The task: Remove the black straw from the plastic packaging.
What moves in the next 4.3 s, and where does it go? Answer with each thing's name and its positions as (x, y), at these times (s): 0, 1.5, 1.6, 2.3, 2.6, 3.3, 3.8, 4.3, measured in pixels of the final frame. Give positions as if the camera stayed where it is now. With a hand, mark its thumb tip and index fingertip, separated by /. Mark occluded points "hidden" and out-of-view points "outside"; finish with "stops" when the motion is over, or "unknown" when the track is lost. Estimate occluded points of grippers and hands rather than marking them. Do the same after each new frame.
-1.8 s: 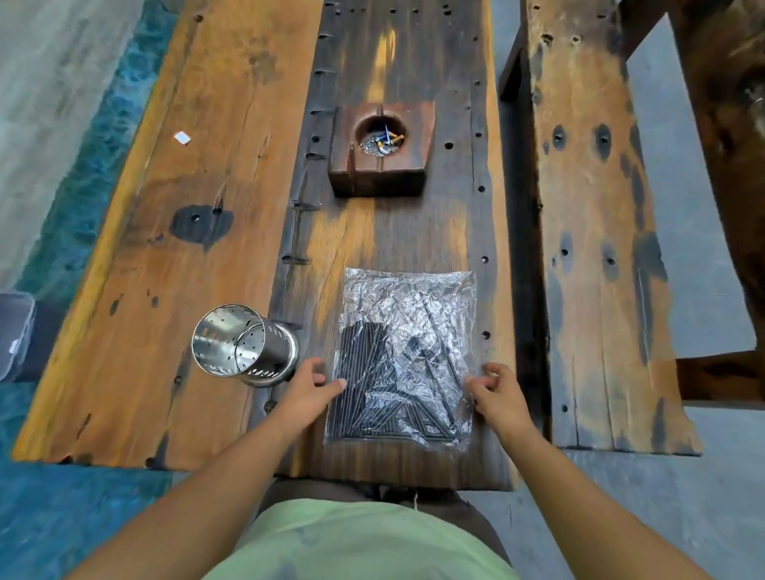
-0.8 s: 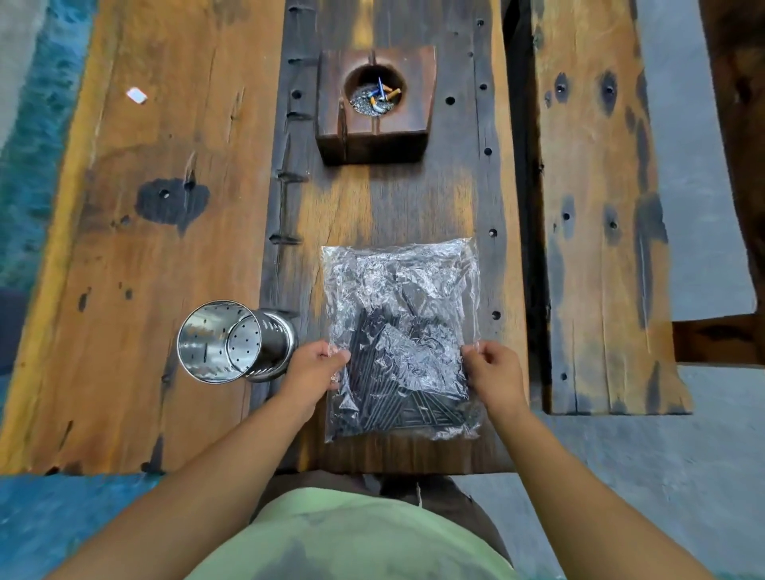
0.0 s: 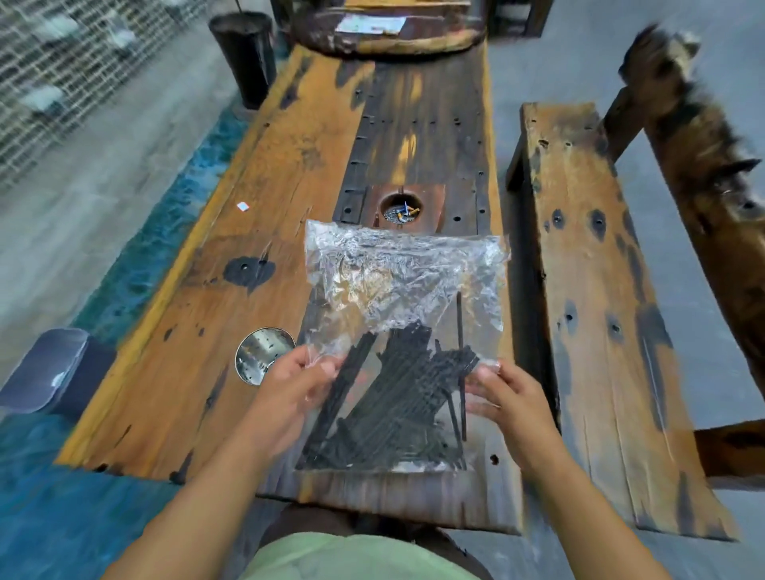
clear plastic bag: (398, 347) (310, 362) (321, 363) (325, 312) (332, 335) (319, 360) (325, 378) (321, 395)
bunch of black straws: (392, 407) (281, 435) (293, 433) (263, 372) (232, 437) (236, 431) (246, 450) (248, 469)
left hand: (340, 367)/(332, 363) (211, 261)/(233, 247) (222, 262)/(245, 254) (251, 253)/(272, 250) (258, 269)/(285, 262) (278, 288)/(304, 294) (287, 317)/(312, 313) (281, 329)/(308, 318)
right hand: (477, 370)/(468, 374) (400, 341)/(397, 333) (414, 341)/(410, 328) (272, 302)/(273, 244) (226, 274)/(214, 250) (236, 264)/(236, 272) (262, 254)/(266, 272) (271, 237)/(290, 253)

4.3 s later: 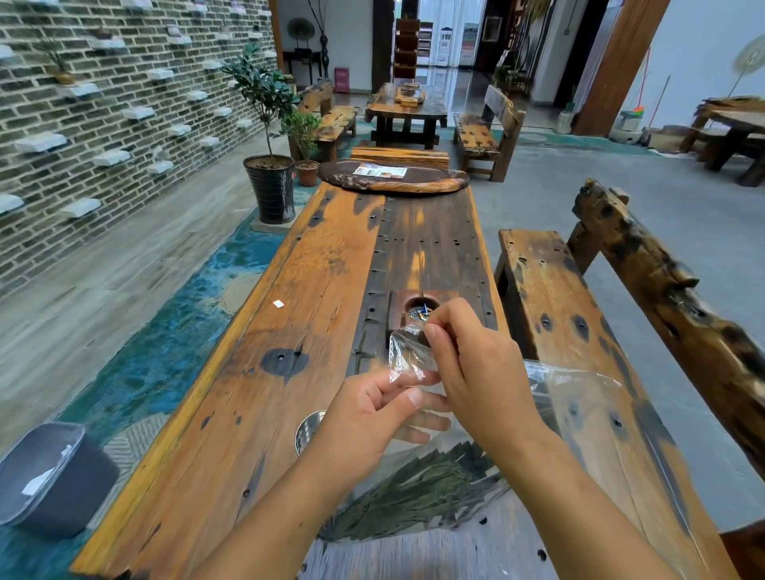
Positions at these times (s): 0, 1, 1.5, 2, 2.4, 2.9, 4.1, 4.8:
bunch of black straws: (416, 494) (416, 499) (420, 492) (425, 484) (431, 493) (434, 492) (428, 485) (437, 491)
left hand: (415, 391)/(434, 382) (417, 399)/(433, 398) (416, 394)/(431, 393) (416, 391)/(430, 376) (422, 399)/(436, 385) (421, 405)/(435, 398) (416, 403)/(434, 397) (422, 405)/(440, 401)
right hand: (428, 323)/(431, 334) (436, 309)/(439, 317) (448, 299)/(442, 327) (465, 365)/(474, 361) (478, 368)/(487, 385) (483, 343)/(492, 366) (525, 298)/(504, 338) (510, 381)/(540, 402)

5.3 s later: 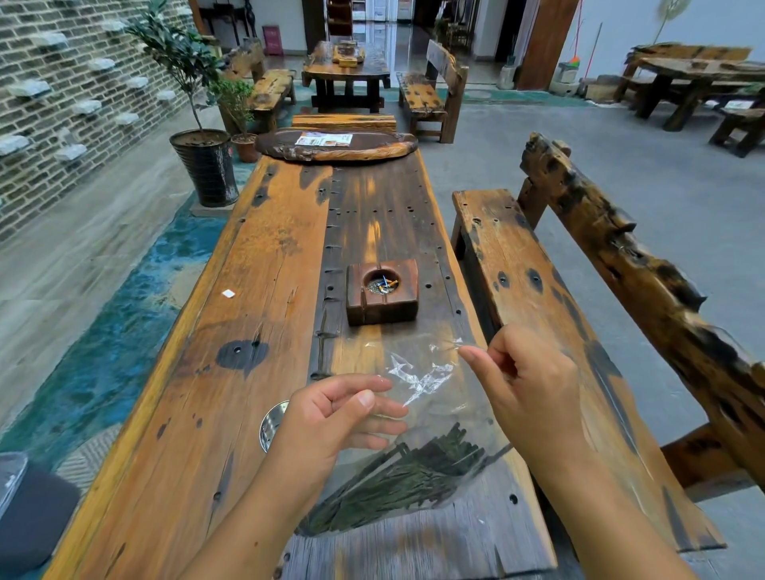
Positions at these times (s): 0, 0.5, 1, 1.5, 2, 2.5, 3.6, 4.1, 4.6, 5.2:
clear plastic bag: (424, 425) (417, 414) (413, 410) (410, 407) (405, 386) (371, 337) (369, 329) (357, 313) (375, 316) (360, 322)
bunch of black straws: (397, 481) (398, 488) (389, 475) (391, 488) (381, 468) (371, 426) (380, 394) (368, 378) (355, 391) (343, 413)
left hand: (371, 394)/(387, 386) (358, 393)/(376, 385) (353, 399)/(372, 391) (350, 396)/(370, 387) (330, 382)/(347, 369) (306, 325)/(322, 315) (373, 422)/(349, 368) (347, 389)/(337, 351) (303, 376)/(330, 341) (300, 377)/(332, 364)
right hand: (463, 345)/(495, 370) (445, 326)/(482, 347) (438, 324)/(485, 334) (445, 311)/(473, 311) (522, 240)/(522, 257) (439, 397)/(437, 366) (411, 331)/(423, 338) (457, 335)/(442, 358) (438, 295)/(441, 321) (402, 276)/(406, 303)

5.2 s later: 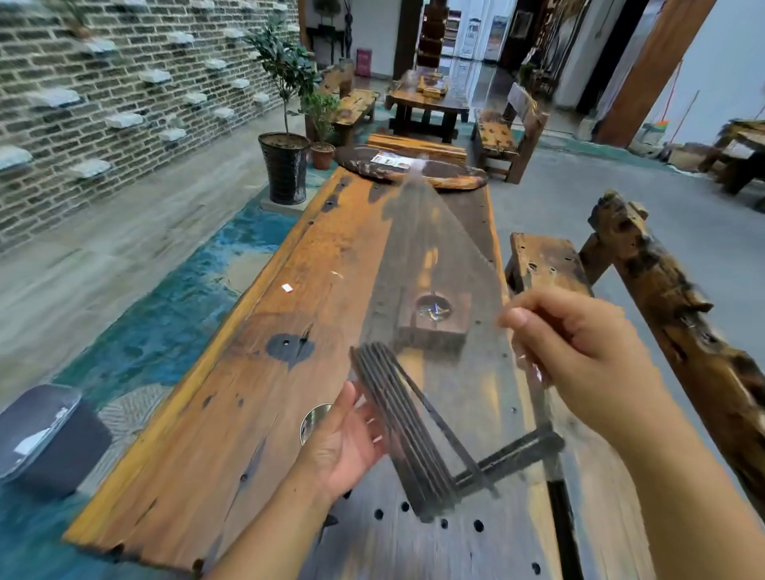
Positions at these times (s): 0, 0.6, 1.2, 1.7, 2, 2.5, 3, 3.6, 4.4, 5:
clear plastic bag: (440, 347) (434, 347) (420, 345) (405, 334) (410, 332) (404, 367) (404, 368) (397, 362) (424, 329) (441, 355)
bunch of black straws: (409, 431) (409, 422) (392, 420) (386, 408) (395, 409) (406, 416) (401, 420) (367, 415) (389, 398) (418, 426)
left hand: (370, 385)/(393, 379) (378, 387)/(399, 385) (383, 378)/(385, 377) (375, 367)/(374, 364) (390, 378)/(387, 362) (416, 396)/(412, 377) (418, 398)/(408, 379) (378, 387)/(372, 377) (357, 369)/(382, 366) (385, 370)/(410, 374)
right hand: (500, 314)/(499, 340) (482, 316)/(484, 343) (583, 316)/(512, 344) (480, 399)/(482, 420) (470, 392)/(471, 422) (432, 401)/(443, 411) (442, 407)/(443, 420) (476, 424)/(488, 408) (480, 286)/(490, 304) (479, 319)/(491, 337)

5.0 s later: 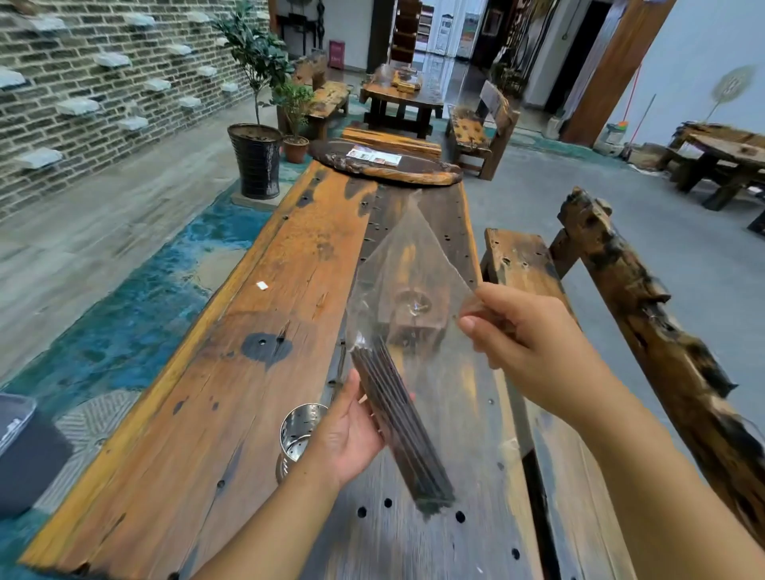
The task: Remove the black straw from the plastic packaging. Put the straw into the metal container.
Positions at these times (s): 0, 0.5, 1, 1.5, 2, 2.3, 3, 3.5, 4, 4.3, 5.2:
clear plastic bag: (424, 353) (441, 344) (473, 349) (491, 349) (443, 360) (427, 363) (426, 392) (424, 398) (411, 393) (406, 388) (389, 373)
bunch of black straws: (403, 425) (409, 412) (449, 416) (470, 421) (424, 423) (409, 420) (410, 445) (416, 449) (408, 445) (403, 439) (384, 439)
left hand: (368, 369)/(393, 371) (389, 367)/(394, 362) (421, 373)/(438, 373) (399, 382)/(403, 382) (289, 328)/(314, 337) (272, 328)/(310, 353) (298, 381)/(310, 377) (288, 391)/(315, 402) (306, 390)/(319, 418) (298, 383)/(308, 418) (290, 388)/(305, 421)
right hand: (463, 316)/(475, 333) (580, 347)/(582, 326) (535, 422)/(513, 409) (540, 411)/(525, 421) (486, 405)/(471, 411) (471, 406)/(454, 414) (466, 424)/(453, 435) (464, 426)/(454, 437) (450, 420)/(443, 433) (445, 412)/(439, 426) (430, 389)/(427, 406)

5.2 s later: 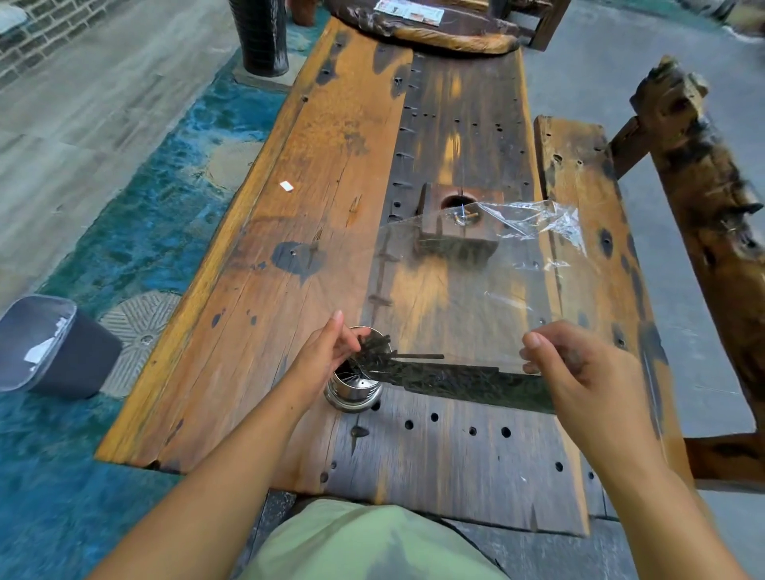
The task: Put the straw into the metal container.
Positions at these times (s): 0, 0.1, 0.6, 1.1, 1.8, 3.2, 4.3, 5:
clear plastic bag: (466, 305) (466, 301) (439, 269) (431, 256) (430, 260) (450, 260) (408, 244) (543, 225)
bunch of black straws: (460, 380) (457, 379) (437, 353) (420, 351) (392, 351) (378, 352) (367, 353) (367, 353)
left hand: (340, 314)/(360, 350) (340, 315)/(358, 349) (331, 311)/(348, 343) (337, 322)/(345, 345) (343, 329)/(345, 347) (358, 331)/(366, 321) (342, 336)/(348, 331) (379, 276)/(372, 275)
right hand: (533, 333)/(523, 351) (528, 328)/(521, 349) (501, 278)/(505, 309) (490, 263)/(505, 290) (521, 278)/(522, 281) (555, 308)/(562, 311) (511, 256)/(520, 268) (697, 304)/(690, 308)

